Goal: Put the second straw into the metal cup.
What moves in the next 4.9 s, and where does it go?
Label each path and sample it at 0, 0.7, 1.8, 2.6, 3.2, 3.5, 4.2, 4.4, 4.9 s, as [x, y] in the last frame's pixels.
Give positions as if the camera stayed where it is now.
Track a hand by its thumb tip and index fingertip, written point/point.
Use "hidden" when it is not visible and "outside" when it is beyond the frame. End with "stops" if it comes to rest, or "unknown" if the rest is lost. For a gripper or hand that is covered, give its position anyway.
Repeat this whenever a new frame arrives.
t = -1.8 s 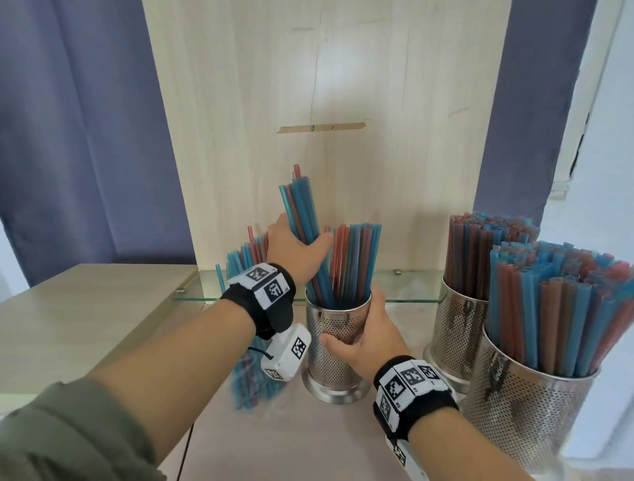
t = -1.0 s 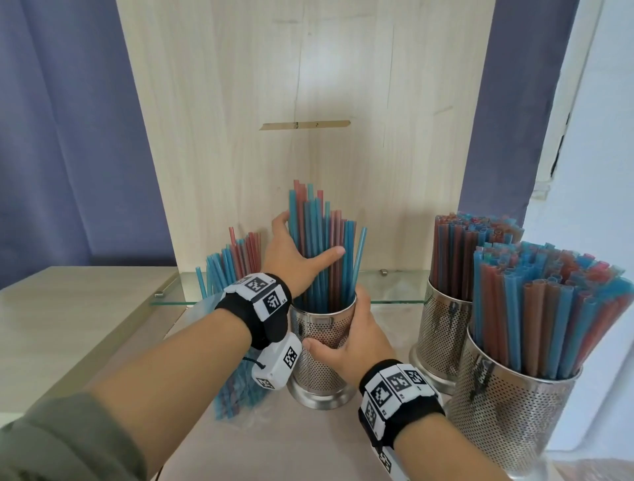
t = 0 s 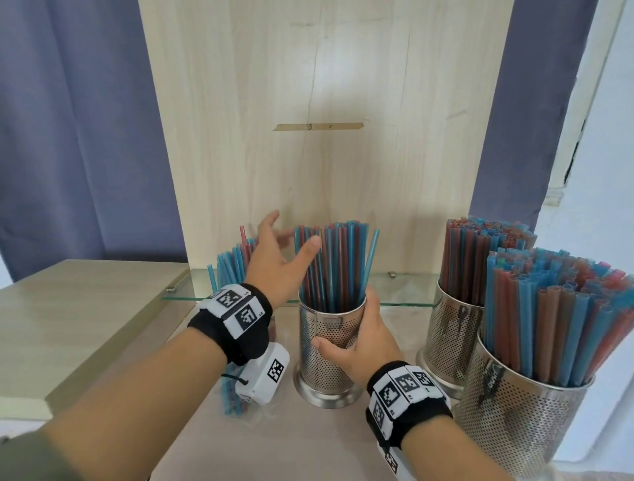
clear plastic straw bag: [238, 382] [245, 349] [208, 365] [176, 383] [172, 395] stops
bunch of mostly red straws: hidden hidden hidden [237, 291] [256, 300] [254, 305] [257, 279] [263, 254] [304, 210]
left hand: [315, 237]/[276, 207] [277, 304]/[226, 279] [247, 328]/[181, 255] [254, 337]/[195, 266] [258, 343]/[207, 270] [258, 344]/[205, 270] [260, 346]/[211, 271] [260, 345]/[213, 271] [257, 341]/[213, 270]
right hand: [313, 342]/[356, 279] [313, 341]/[355, 279] [313, 341]/[354, 280] [255, 312]/[288, 235] [239, 282]/[239, 263] [237, 278]/[234, 273] [251, 233]/[247, 239] [264, 207]/[264, 213] [322, 139]/[325, 147]

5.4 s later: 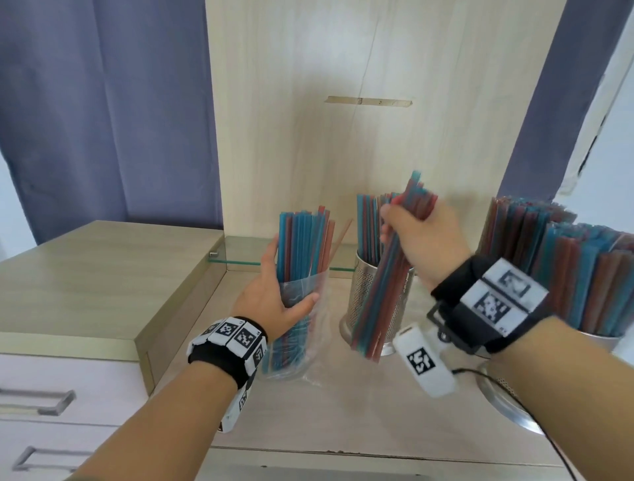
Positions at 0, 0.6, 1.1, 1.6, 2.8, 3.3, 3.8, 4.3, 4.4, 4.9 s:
clear plastic straw bag: [298, 330] [315, 331] [308, 325] [321, 314] [331, 307] [331, 312] [337, 303] [350, 297] [354, 289] [350, 289]
bunch of mostly red straws: [393, 268] [450, 150] [394, 225] [397, 222] [403, 234] [403, 234] hidden hidden hidden hidden
left hand: [316, 296]/[275, 233] [316, 298]/[277, 233] [316, 298]/[276, 233] [316, 298]/[276, 234] [315, 296]/[275, 236] [315, 295]/[275, 235] [307, 285]/[278, 240] [304, 274]/[276, 239] [307, 268]/[277, 232] [312, 260]/[280, 254]
right hand: [384, 208]/[388, 209] [419, 126]/[424, 130] [371, 214]/[376, 215] [369, 209]/[401, 178] [376, 237]/[394, 196] [380, 271]/[422, 240] [363, 295]/[404, 244] [360, 295]/[398, 248] stops

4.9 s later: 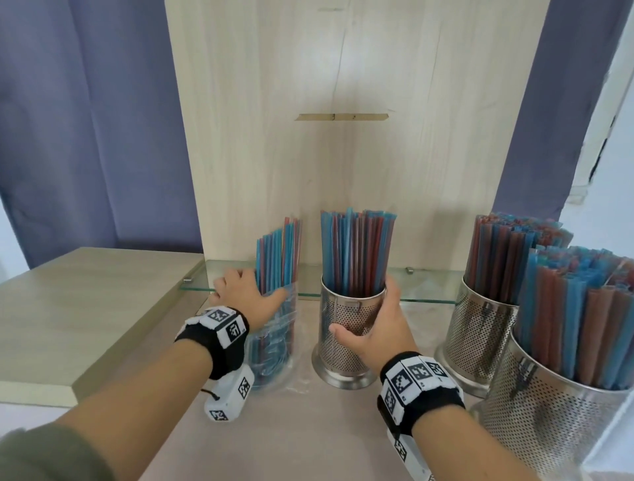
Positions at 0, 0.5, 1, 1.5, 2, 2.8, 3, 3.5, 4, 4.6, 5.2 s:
bunch of mostly blue straws: [269, 303] [270, 304] [264, 287] [236, 211] [262, 271] [277, 340] [277, 342] [285, 324] [317, 212] [317, 202] [334, 237]
left hand: [285, 286]/[254, 280] [289, 258]/[269, 276] [273, 239]/[269, 253] [235, 155]/[241, 171] [278, 201]/[277, 241] [298, 298]/[291, 315] [299, 300]/[292, 315] [315, 284]/[303, 305] [341, 164]/[340, 189] [335, 161]/[327, 174] [356, 212]/[328, 204]
right hand: [331, 329]/[376, 270] [331, 330]/[376, 270] [331, 331]/[376, 270] [331, 332]/[376, 272] [331, 331]/[373, 274] [320, 264]/[398, 207] [339, 259]/[382, 220] [341, 260]/[356, 246] [360, 281]/[385, 231] [341, 321]/[359, 275] [342, 324]/[366, 277]

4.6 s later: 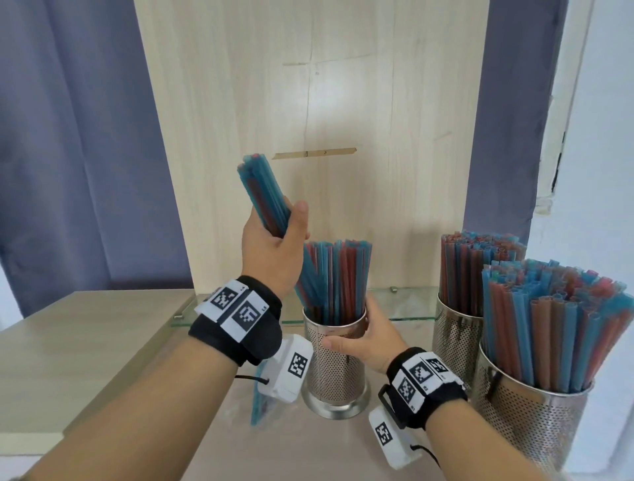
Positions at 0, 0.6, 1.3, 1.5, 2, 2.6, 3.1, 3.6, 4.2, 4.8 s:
clear plastic straw bag: [248, 397] [248, 397] [248, 397] [248, 397] [248, 397] [248, 397] [248, 397] [251, 398] [246, 399] [236, 409]
bunch of mostly blue straws: [286, 238] [308, 267] [316, 283] [321, 285] hidden hidden hidden hidden hidden hidden
small bunch of blue and red straws: [259, 402] [259, 402] [259, 402] [259, 402] [259, 402] [259, 402] [259, 402] [239, 349] [242, 348] [246, 351]
left hand: [300, 201]/[295, 212] [325, 243]/[302, 236] [334, 257]/[326, 259] [358, 274]/[312, 245] [366, 288]/[306, 237] [352, 267]/[297, 235] [293, 346]/[234, 299] [265, 365]/[241, 315] [262, 363]/[231, 306] [277, 384]/[247, 313]
right hand: [323, 346]/[340, 299] [324, 349]/[346, 301] [326, 351]/[347, 304] [326, 351]/[346, 305] [326, 352]/[347, 306] [326, 353]/[348, 305] [323, 353]/[346, 302] [324, 350]/[349, 303] [275, 337]/[308, 285] [237, 298]/[241, 299]

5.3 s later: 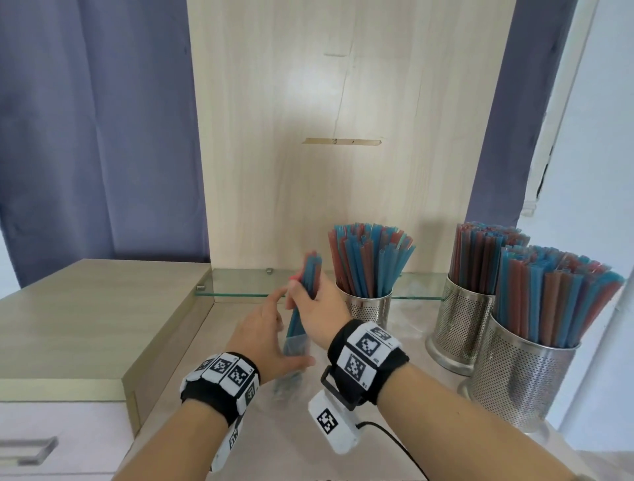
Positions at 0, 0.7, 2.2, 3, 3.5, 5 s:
clear plastic straw bag: [291, 369] [305, 371] [221, 330] stops
small bunch of blue and red straws: [300, 312] [466, 303] [498, 316] [506, 299] [523, 265] [410, 247]
left hand: [314, 359]/[284, 285] [337, 296]/[293, 260] [375, 266]/[323, 236] [405, 289]/[360, 226] [391, 269]/[348, 223] [394, 304]/[348, 233]
right hand: [294, 276]/[293, 274] [480, 256]/[474, 261] [492, 291]/[479, 288] [501, 265]/[487, 265] [525, 230]/[517, 228] [398, 232]/[400, 224]

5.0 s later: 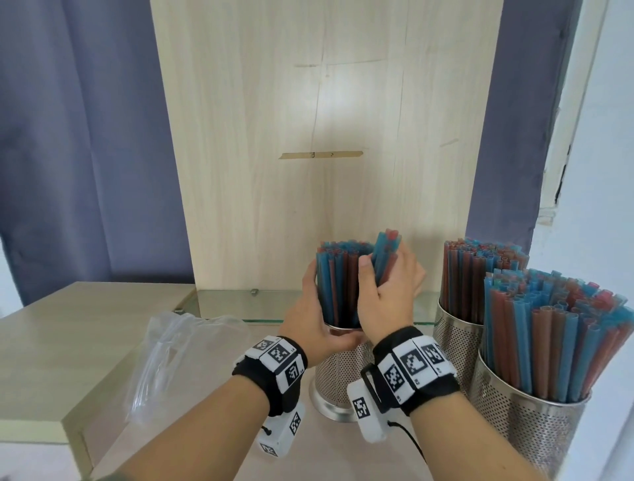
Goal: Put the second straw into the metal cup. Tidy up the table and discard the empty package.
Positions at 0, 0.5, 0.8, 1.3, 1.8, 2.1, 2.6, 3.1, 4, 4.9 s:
crumpled clear plastic wrapper: hidden hidden hidden hidden hidden hidden [412, 350] [363, 344] [353, 363] [353, 386]
left hand: [367, 336]/[318, 255] [365, 332]/[320, 258] [364, 334]/[318, 258] [363, 348]/[298, 263] [353, 355]/[294, 272] [347, 359]/[285, 277] [327, 369]/[267, 293] [319, 361]/[288, 321] [321, 351]/[284, 313] [265, 336]/[226, 286]
right hand: [364, 255]/[373, 245] [351, 279]/[383, 251] [341, 276]/[353, 230] [334, 289]/[392, 239] [319, 305]/[378, 238] [339, 316]/[384, 269] [359, 361]/[359, 328] [367, 362]/[373, 345] [363, 402]/[360, 345] [356, 428]/[361, 345]

